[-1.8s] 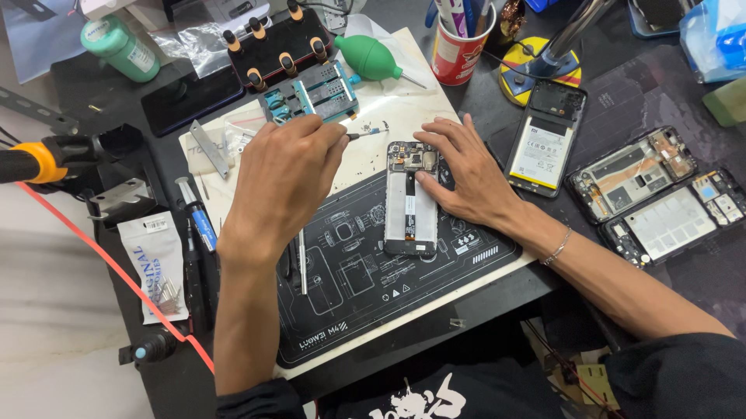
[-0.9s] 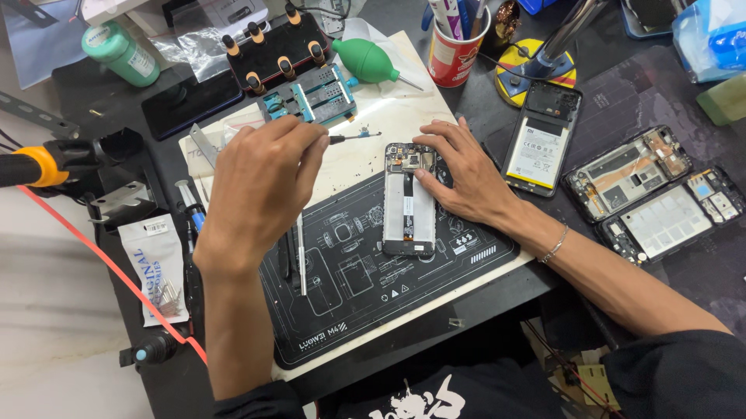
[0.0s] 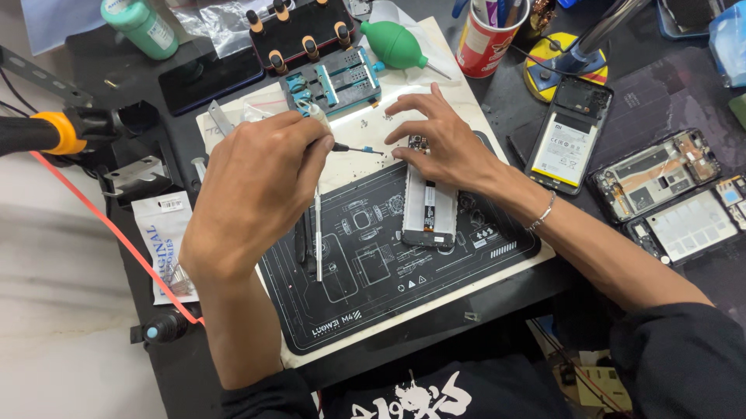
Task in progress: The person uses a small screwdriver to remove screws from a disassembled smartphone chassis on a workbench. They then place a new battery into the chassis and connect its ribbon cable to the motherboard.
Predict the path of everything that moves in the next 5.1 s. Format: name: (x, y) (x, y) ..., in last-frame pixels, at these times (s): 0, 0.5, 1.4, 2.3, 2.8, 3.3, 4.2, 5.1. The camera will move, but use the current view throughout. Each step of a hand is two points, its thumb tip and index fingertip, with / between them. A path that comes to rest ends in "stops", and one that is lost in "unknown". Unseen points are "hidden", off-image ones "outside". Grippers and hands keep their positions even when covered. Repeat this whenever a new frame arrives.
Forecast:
small black screwdriver with blue tape on its shaft: (338, 147) (336, 148) (328, 150) (374, 180) (380, 188) (383, 189) (370, 197) (395, 209)
left hand: (327, 138)/(321, 142) (323, 137)/(319, 143) (318, 139)/(308, 144) (354, 188)/(360, 171) (361, 196)/(365, 178) (366, 197)/(367, 180) (389, 208)/(377, 198) (422, 214)/(405, 208)
right hand: (398, 157)/(392, 147) (383, 162)/(383, 155) (393, 145)/(397, 137) (445, 205)/(448, 196) (445, 205)/(448, 192) (444, 205)/(446, 194) (440, 222)/(428, 196) (454, 249)/(452, 234)

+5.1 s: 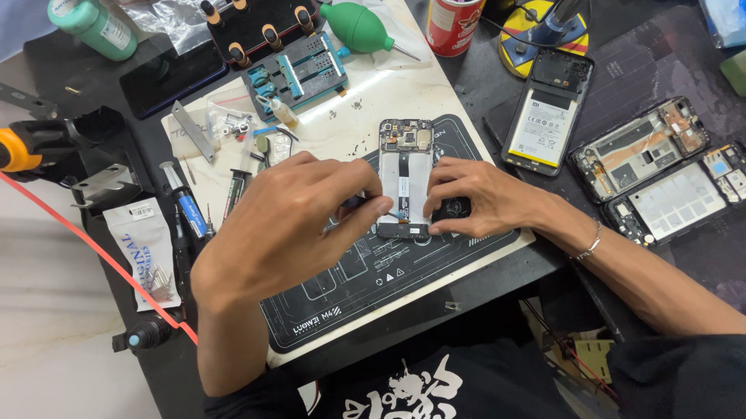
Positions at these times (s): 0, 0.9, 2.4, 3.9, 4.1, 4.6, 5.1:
small black screwdriver with blue tape on its shaft: (356, 204) (381, 209) hidden hidden hidden hidden (406, 224)
left hand: (383, 207)/(366, 202) (410, 212)/(388, 208) (417, 218)/(430, 186) (423, 238)/(458, 185) (428, 229)/(439, 190) (426, 230)/(435, 195) (431, 236)/(460, 204)
right hand: (435, 236)/(432, 220) (434, 234)/(432, 213) (435, 232)/(430, 208) (434, 233)/(427, 202) (433, 233)/(427, 202) (437, 229)/(432, 201) (451, 223)/(438, 205)

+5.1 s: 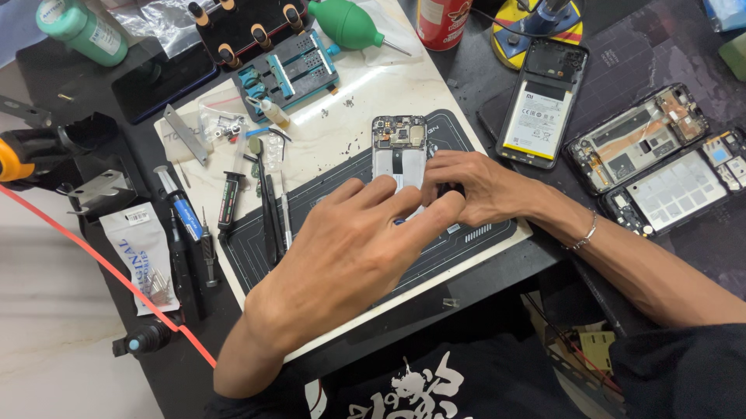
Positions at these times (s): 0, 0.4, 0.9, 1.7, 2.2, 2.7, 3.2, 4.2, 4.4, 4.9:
left hand: (424, 231)/(452, 198) (420, 247)/(451, 201) (427, 223)/(443, 186) (415, 222)/(438, 183) (421, 239)/(445, 183) (416, 239)/(440, 187) (430, 240)/(434, 213) (410, 210)/(426, 179) (408, 228)/(434, 177) (405, 213)/(416, 191)
right hand: (449, 216)/(435, 199) (448, 219)/(434, 199) (436, 221)/(428, 198) (435, 221)/(424, 192) (436, 218)/(425, 194) (435, 220)/(430, 192) (435, 219)/(426, 190) (428, 226)/(428, 199) stops

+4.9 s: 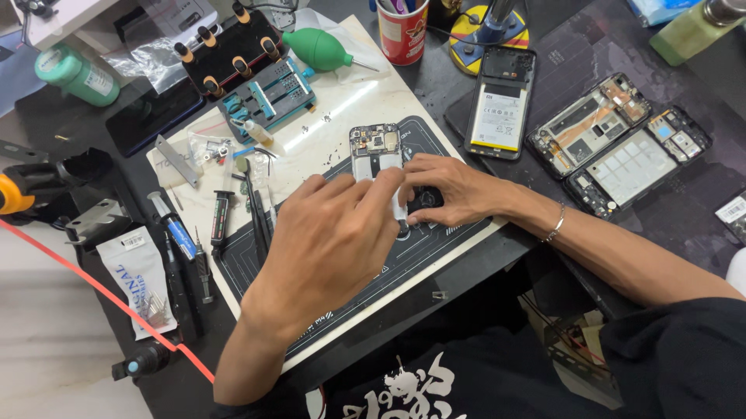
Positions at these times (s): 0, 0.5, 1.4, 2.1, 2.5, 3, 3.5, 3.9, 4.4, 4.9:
small black screwdriver with blue tape on its shaft: hidden hidden hidden hidden hidden hidden hidden (302, 191) (280, 171) (243, 182)
left hand: (384, 211)/(391, 189) (397, 194)/(393, 164) (379, 198)/(391, 159) (393, 224)/(401, 159) (392, 221)/(406, 166) (387, 224)/(402, 168) (379, 220)/(387, 180) (293, 181)/(292, 161) (270, 161)/(262, 147) (227, 169)/(220, 154)
right hand: (414, 226)/(409, 203) (413, 226)/(414, 199) (416, 228)/(413, 209) (414, 230)/(423, 205) (415, 229)/(411, 207) (413, 231)/(413, 214) (416, 232)/(411, 214) (417, 226)/(409, 211) (392, 173)/(387, 164) (354, 177)/(337, 156)

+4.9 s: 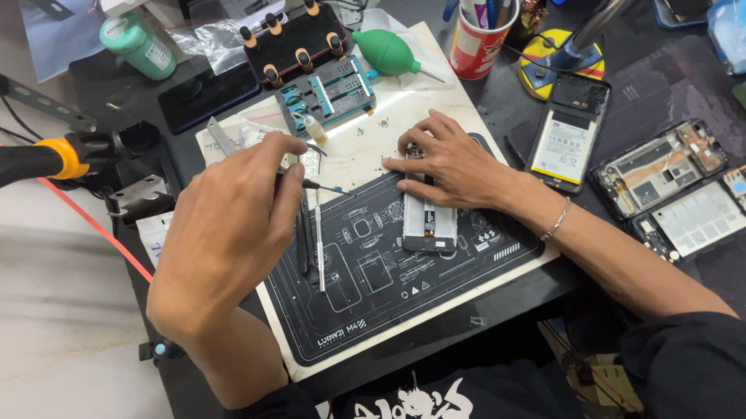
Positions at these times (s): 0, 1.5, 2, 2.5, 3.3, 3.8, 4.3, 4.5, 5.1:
small black screwdriver with blue tape on its shaft: (309, 184) (307, 179) (334, 162) (340, 156) (309, 153) (337, 164) (352, 160) stops
left hand: (298, 169)/(291, 152) (298, 162)/(291, 149) (326, 148)/(320, 138) (334, 141)/(328, 130) (300, 136)/(293, 132) (327, 148)/(326, 140) (342, 144)/(341, 137) (345, 144)/(343, 141) (345, 146)/(344, 144)
right hand: (400, 191)/(385, 166) (412, 189)/(395, 161) (412, 187)/(396, 153) (411, 187)/(392, 147) (411, 189)/(397, 149) (416, 185)/(403, 160) (416, 186)/(410, 171) stops

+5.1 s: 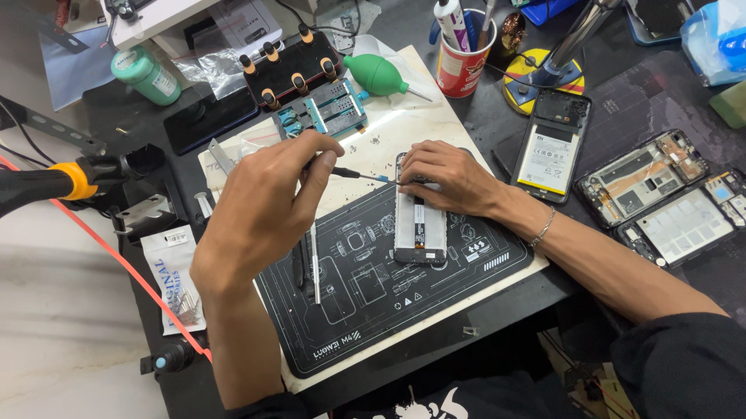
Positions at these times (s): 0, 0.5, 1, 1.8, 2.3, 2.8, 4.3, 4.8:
small black screwdriver with blue tape on its shaft: (343, 172) (351, 175) (354, 178) (390, 203) (397, 213) (399, 213) (407, 227) (354, 226)
left hand: (332, 156)/(331, 155) (343, 169)/(339, 160) (345, 174)/(332, 172) (377, 201)/(375, 197) (382, 213)/(382, 207) (383, 215)/(385, 207) (395, 235)/(387, 231) (361, 232)/(352, 226)
right hand: (405, 195)/(405, 184) (405, 192)/(405, 182) (404, 187)/(406, 178) (447, 223)/(454, 213) (445, 231)/(455, 220) (443, 233)/(452, 222) (439, 242)/(442, 231) (436, 268)/(430, 236)

